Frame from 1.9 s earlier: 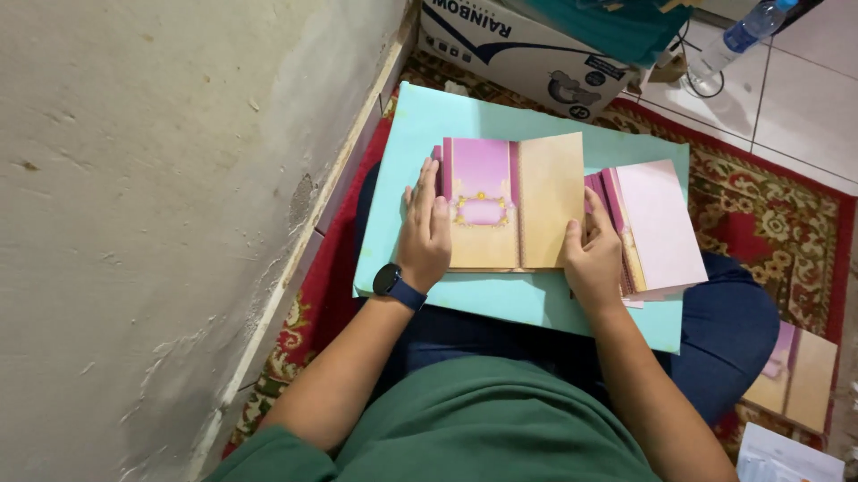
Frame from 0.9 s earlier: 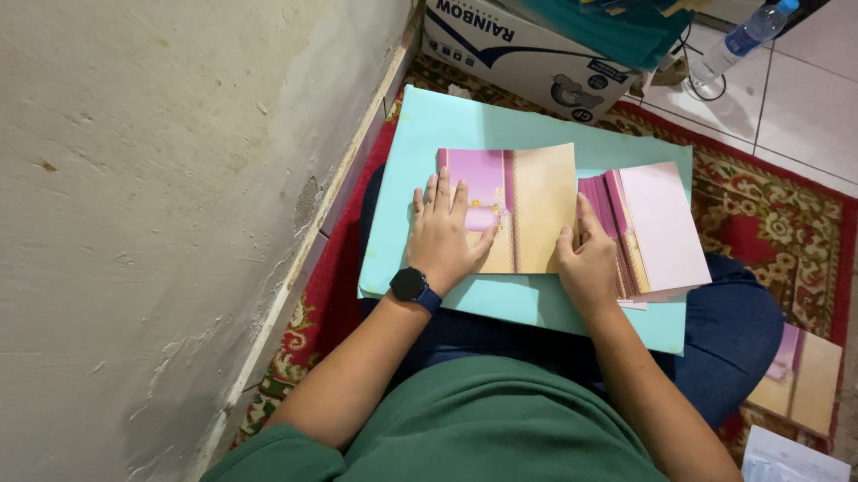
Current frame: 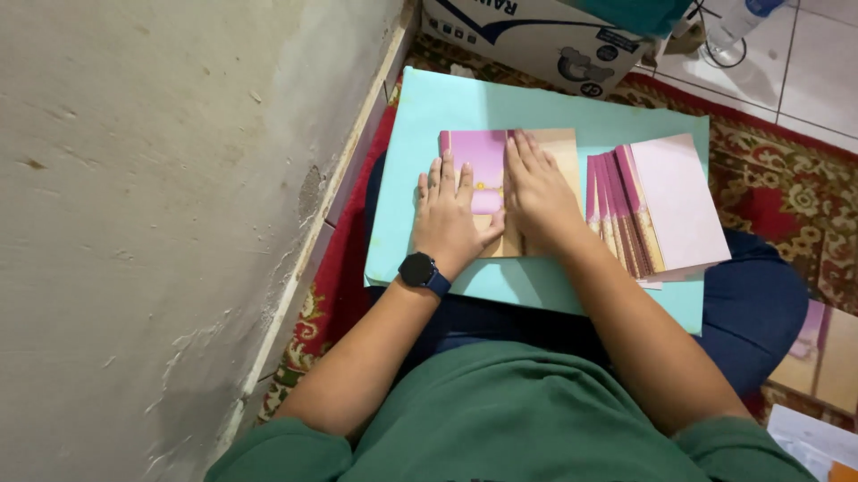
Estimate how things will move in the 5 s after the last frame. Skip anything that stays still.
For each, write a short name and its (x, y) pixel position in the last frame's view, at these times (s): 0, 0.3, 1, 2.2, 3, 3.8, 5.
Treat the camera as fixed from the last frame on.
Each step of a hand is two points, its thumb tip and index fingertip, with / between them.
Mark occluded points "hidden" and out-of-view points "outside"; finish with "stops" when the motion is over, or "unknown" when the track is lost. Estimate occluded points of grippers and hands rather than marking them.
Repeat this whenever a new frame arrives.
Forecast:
pink and gold invitation card: (673, 204) (673, 204) (673, 204) (673, 204) (673, 204) (661, 217) (525, 200)
left hand: (498, 214)/(466, 166) (494, 210)/(464, 166) (498, 208)/(467, 167) (529, 186)/(521, 144) (500, 214)/(491, 177) (517, 195)/(516, 154) (450, 179)/(444, 145)
right hand: (511, 184)/(506, 139) (511, 213)/(506, 166) (539, 199)/(548, 157) (543, 207)/(552, 166) (528, 219)/(530, 177) (635, 239)/(689, 221) (587, 221)/(604, 179)

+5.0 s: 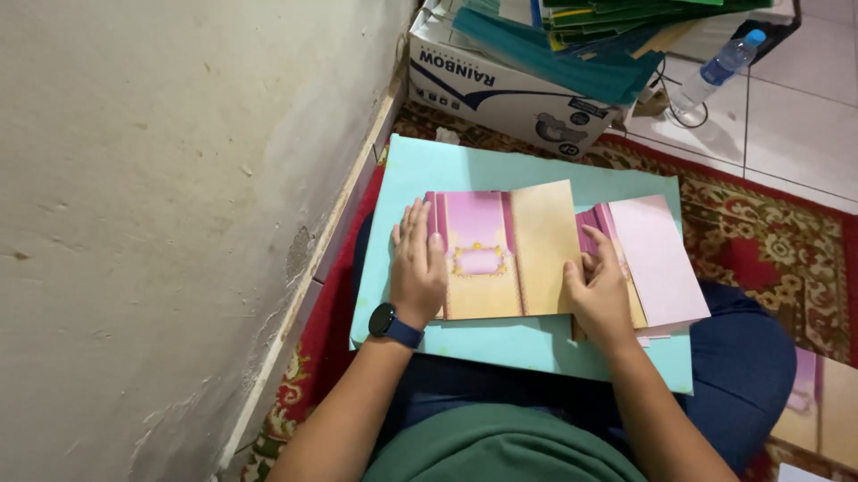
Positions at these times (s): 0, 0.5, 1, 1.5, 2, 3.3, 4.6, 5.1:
left hand: (436, 234)/(430, 201) (472, 252)/(448, 213) (472, 256)/(446, 211) (477, 256)/(446, 215) (480, 257)/(446, 215) (484, 264)/(477, 228) (480, 266)/(472, 231) (521, 204)/(509, 166)
right hand: (573, 269)/(588, 227) (565, 259)/(575, 224) (562, 261)/(570, 226) (541, 261)/(545, 243) (501, 285)/(493, 235) (524, 254)/(535, 216) (527, 252)/(537, 212) (533, 253)/(545, 213)

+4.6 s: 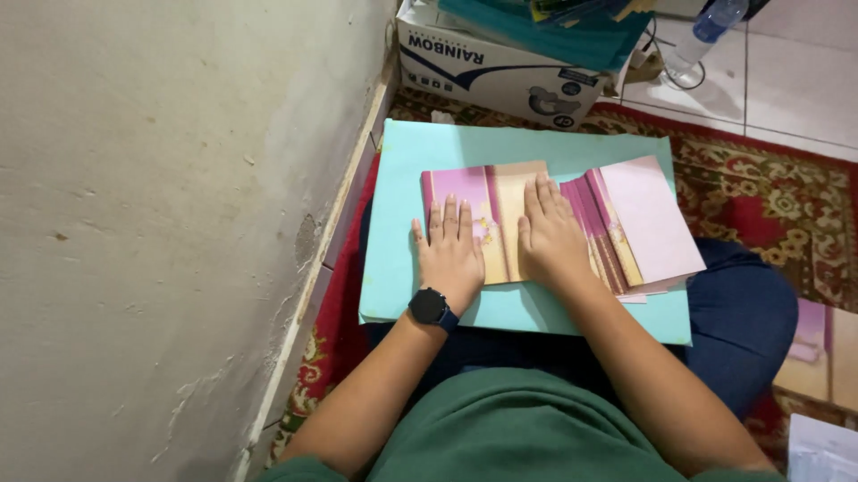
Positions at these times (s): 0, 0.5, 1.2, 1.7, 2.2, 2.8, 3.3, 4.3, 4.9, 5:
pink and gold invitation card: (646, 221) (646, 221) (646, 221) (646, 221) (637, 222) (648, 152) (497, 221) (497, 225) stops
left hand: (476, 239)/(466, 206) (514, 177)/(500, 140) (512, 206)/(506, 169) (507, 244)/(504, 203) (506, 247)/(504, 209) (465, 232)/(474, 203) (432, 217)/(427, 192) (462, 239)/(438, 199) (467, 243)/(445, 201) (468, 243)/(446, 202)
right hand: (522, 223)/(529, 184) (528, 224)/(537, 184) (527, 222)/(536, 183) (542, 227)/(552, 188) (608, 248)/(671, 211) (726, 191)/(723, 183) (545, 230)/(544, 219) (538, 238)/(544, 220) (530, 269)/(529, 225) (528, 259)/(526, 218)

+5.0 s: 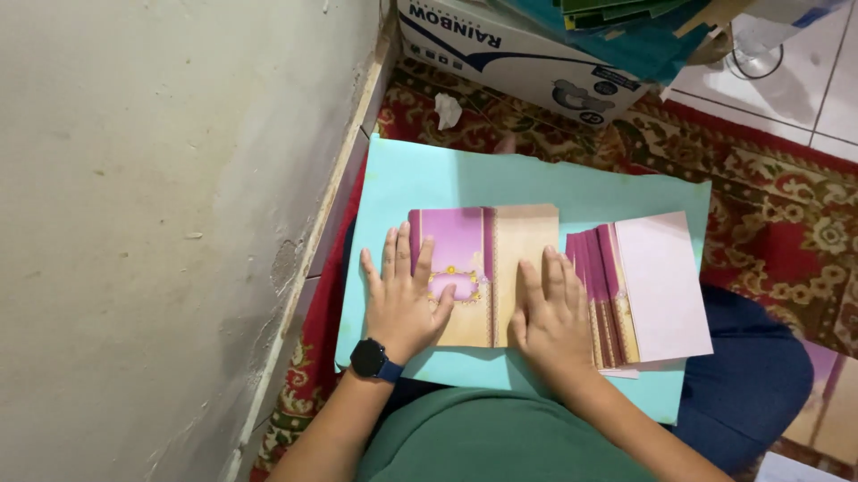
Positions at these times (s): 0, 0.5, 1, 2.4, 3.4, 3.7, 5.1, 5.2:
pink and gold invitation card: (657, 287) (657, 287) (657, 287) (657, 287) (657, 287) (657, 287) (515, 275) (506, 274)
left hand: (451, 289)/(430, 238) (450, 286)/(426, 239) (469, 269)/(463, 220) (494, 227)/(494, 184) (497, 305)/(499, 258) (490, 307)/(495, 259) (423, 302)/(412, 260) (413, 299)/(404, 255)
right hand: (518, 307)/(522, 262) (493, 299)/(504, 251) (484, 297)/(489, 247) (499, 301)/(515, 251) (503, 304)/(512, 256) (604, 308)/(651, 265) (568, 287)/(595, 239) (557, 289)/(582, 239)

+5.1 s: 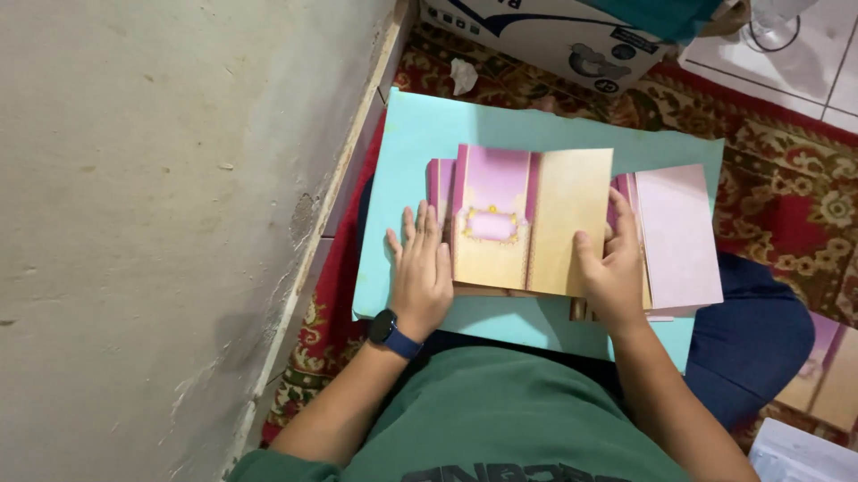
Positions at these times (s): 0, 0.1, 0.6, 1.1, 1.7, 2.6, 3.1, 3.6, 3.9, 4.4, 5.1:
pink and gold invitation card: (532, 221) (523, 221) (509, 228) stops
left hand: (442, 245)/(433, 206) (433, 240)/(425, 199) (470, 240)/(445, 189) (477, 242)/(447, 189) (485, 246)/(447, 186) (496, 222)/(499, 184) (505, 188)/(509, 150) (501, 187)/(508, 150) (503, 188)/(510, 150) (520, 204)/(521, 162) (517, 215)/(517, 169)
right hand: (584, 233)/(614, 186) (573, 235)/(601, 186) (550, 244)/(580, 198) (540, 246)/(556, 208) (489, 224)/(496, 178) (508, 239)/(514, 191) (509, 255)/(507, 207) (507, 268)/(503, 222) (511, 225)/(513, 178) (513, 250)/(525, 203) (526, 271)/(530, 217)

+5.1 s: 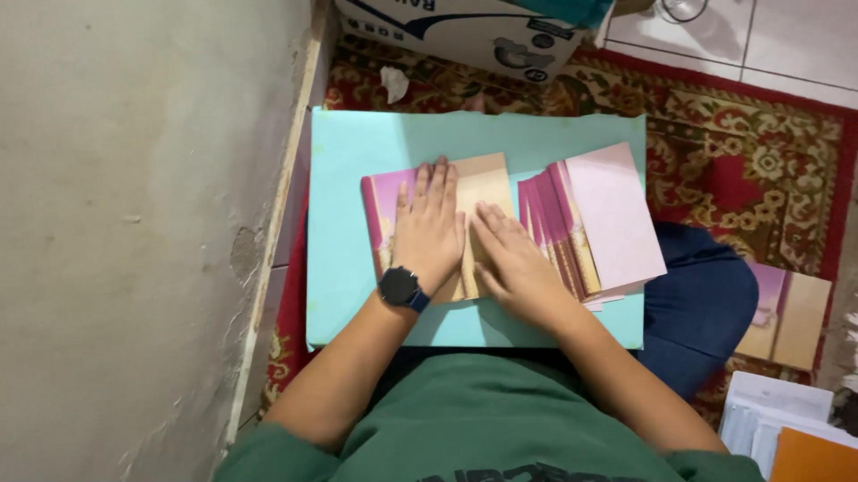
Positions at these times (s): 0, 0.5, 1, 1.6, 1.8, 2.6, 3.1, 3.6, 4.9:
pink and gold invitation card: (609, 218) (602, 212) (624, 207) (452, 224) (452, 227) (454, 228) (450, 230) (450, 231) (450, 221)
left hand: (461, 214)/(452, 168) (461, 212)/(448, 168) (420, 226)/(414, 176) (380, 253)/(360, 207) (408, 257)/(378, 206) (418, 262)/(389, 210) (424, 263)/(401, 212) (427, 262)/(403, 213) (426, 194)/(430, 154)
right hand: (477, 270)/(472, 216) (567, 255)/(641, 203) (680, 239)/(680, 236) (504, 246)/(515, 202) (498, 250)/(517, 192) (505, 251)/(522, 190) (476, 262)/(469, 210) (444, 260)/(443, 211) (442, 234)/(445, 187)

